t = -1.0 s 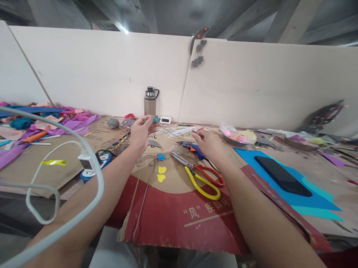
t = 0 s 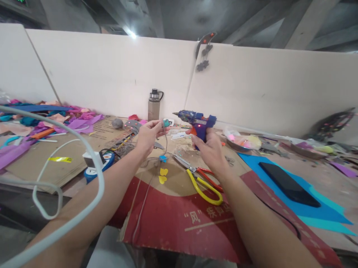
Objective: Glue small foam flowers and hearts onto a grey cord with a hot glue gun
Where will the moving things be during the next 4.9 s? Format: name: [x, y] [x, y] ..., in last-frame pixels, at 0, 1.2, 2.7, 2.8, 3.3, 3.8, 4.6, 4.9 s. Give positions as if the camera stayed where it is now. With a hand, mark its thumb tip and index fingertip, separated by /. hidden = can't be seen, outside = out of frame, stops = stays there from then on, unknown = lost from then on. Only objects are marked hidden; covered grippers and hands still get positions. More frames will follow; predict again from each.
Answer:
blue hot glue gun: [198, 121] [186, 129] [196, 146] [196, 151] hidden hidden hidden hidden
teal foam flower: [166, 124] [166, 124] [172, 128] [172, 128] [179, 132] [180, 133] [181, 136] [179, 136]
left hand: [165, 121]/[164, 122] [165, 121]/[164, 122] [168, 128]/[169, 129] [168, 129]/[170, 129] [176, 132]/[177, 129] [178, 134]/[181, 131] [181, 135]/[183, 135] [181, 134]/[180, 135]
right hand: [193, 135]/[193, 132] [186, 140]/[183, 137] [196, 146]/[200, 148] [195, 139]/[200, 142] [182, 135]/[184, 134] [184, 132]/[182, 135] [185, 129]/[183, 134] [184, 132]/[183, 136]

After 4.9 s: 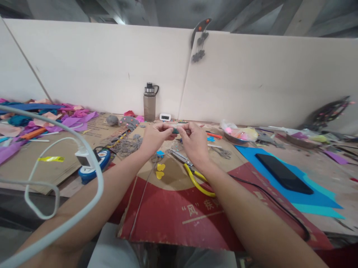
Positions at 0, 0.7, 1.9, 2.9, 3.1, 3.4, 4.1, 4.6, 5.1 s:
teal foam flower: [175, 131] [174, 132] [176, 133] [175, 133] [175, 132] [173, 131] [168, 128] [174, 133] [176, 135]
left hand: [177, 128]/[175, 130] [176, 128]/[173, 130] [178, 128]/[177, 132] [177, 130]/[174, 132] [176, 129]/[172, 131] [174, 127]/[171, 128] [168, 124]/[166, 125] [175, 130]/[172, 132] [177, 133]/[174, 133]
right hand: [179, 126]/[179, 131] [178, 130]/[178, 134] [180, 132]/[180, 134] [180, 134]/[180, 129] [179, 132]/[178, 130] [180, 132]/[178, 133] [183, 131]/[180, 129] [183, 130]/[182, 136] [181, 132]/[183, 137]

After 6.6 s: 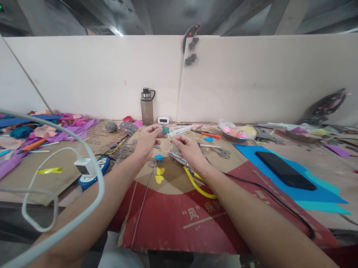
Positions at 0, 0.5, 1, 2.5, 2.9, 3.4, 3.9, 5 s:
teal foam flower: [165, 130] [154, 121] [137, 117] [157, 130] stops
left hand: [165, 127]/[163, 129] [152, 120]/[150, 121] [136, 118]/[132, 119] [157, 127]/[156, 129] stops
right hand: [173, 139]/[174, 143] [172, 141]/[170, 145] [172, 148]/[173, 155] [177, 138]/[177, 133] stops

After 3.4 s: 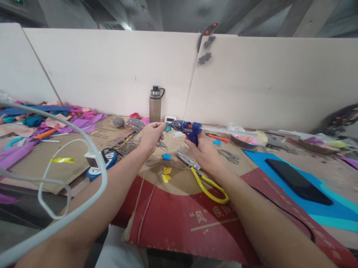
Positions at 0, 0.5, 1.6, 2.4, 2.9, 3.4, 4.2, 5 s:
blue hot glue gun: [190, 129] [189, 129] [188, 129] [189, 130] [190, 129] [182, 134] [198, 132] hidden
teal foam flower: [168, 128] [168, 128] [168, 129] [168, 129] [168, 128] [166, 126] [163, 126] [179, 129]
left hand: [167, 125]/[166, 128] [167, 124]/[165, 127] [168, 125]/[166, 128] [168, 125]/[166, 128] [167, 124]/[166, 127] [165, 124]/[164, 126] [163, 124]/[159, 127] [175, 129]/[177, 129]
right hand: [188, 139]/[186, 131] [188, 139]/[187, 130] [187, 140]/[186, 132] [187, 139]/[186, 131] [187, 139]/[187, 132] [186, 141]/[182, 133] [195, 138]/[197, 139] [187, 134]/[192, 133]

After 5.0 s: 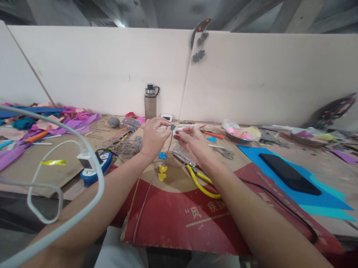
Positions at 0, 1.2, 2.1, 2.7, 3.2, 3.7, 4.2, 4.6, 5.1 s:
teal foam flower: [173, 127] [177, 133] [178, 136] [178, 138] [175, 136] [179, 137] [177, 138] [177, 137] [176, 140]
left hand: [169, 128]/[171, 127] [179, 130]/[176, 132] [179, 134]/[179, 135] [180, 135]/[179, 136] [176, 134]/[174, 135] [181, 136]/[182, 134] [180, 135]/[177, 136] [179, 133]/[177, 136] [178, 136]/[176, 140]
right hand: [181, 132]/[185, 131] [182, 130]/[183, 133] [182, 133]/[180, 136] [182, 134]/[181, 137] [179, 136]/[180, 132] [183, 134]/[183, 138] [180, 135]/[180, 139] [180, 134]/[180, 138] [178, 137]/[178, 141]

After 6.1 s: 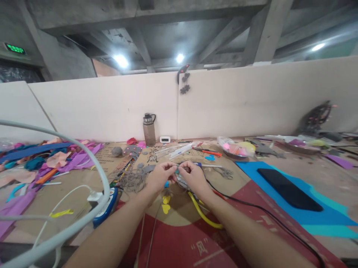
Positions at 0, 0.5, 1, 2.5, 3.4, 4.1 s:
blue hot glue gun: [197, 165] [197, 165] [197, 165] hidden [187, 153] [186, 154]
teal foam flower: [177, 170] [174, 166] [174, 164] [165, 160] stops
left hand: [178, 165]/[177, 168] [176, 163]/[174, 164] [175, 161]/[172, 161] [166, 158]/[163, 160] stops

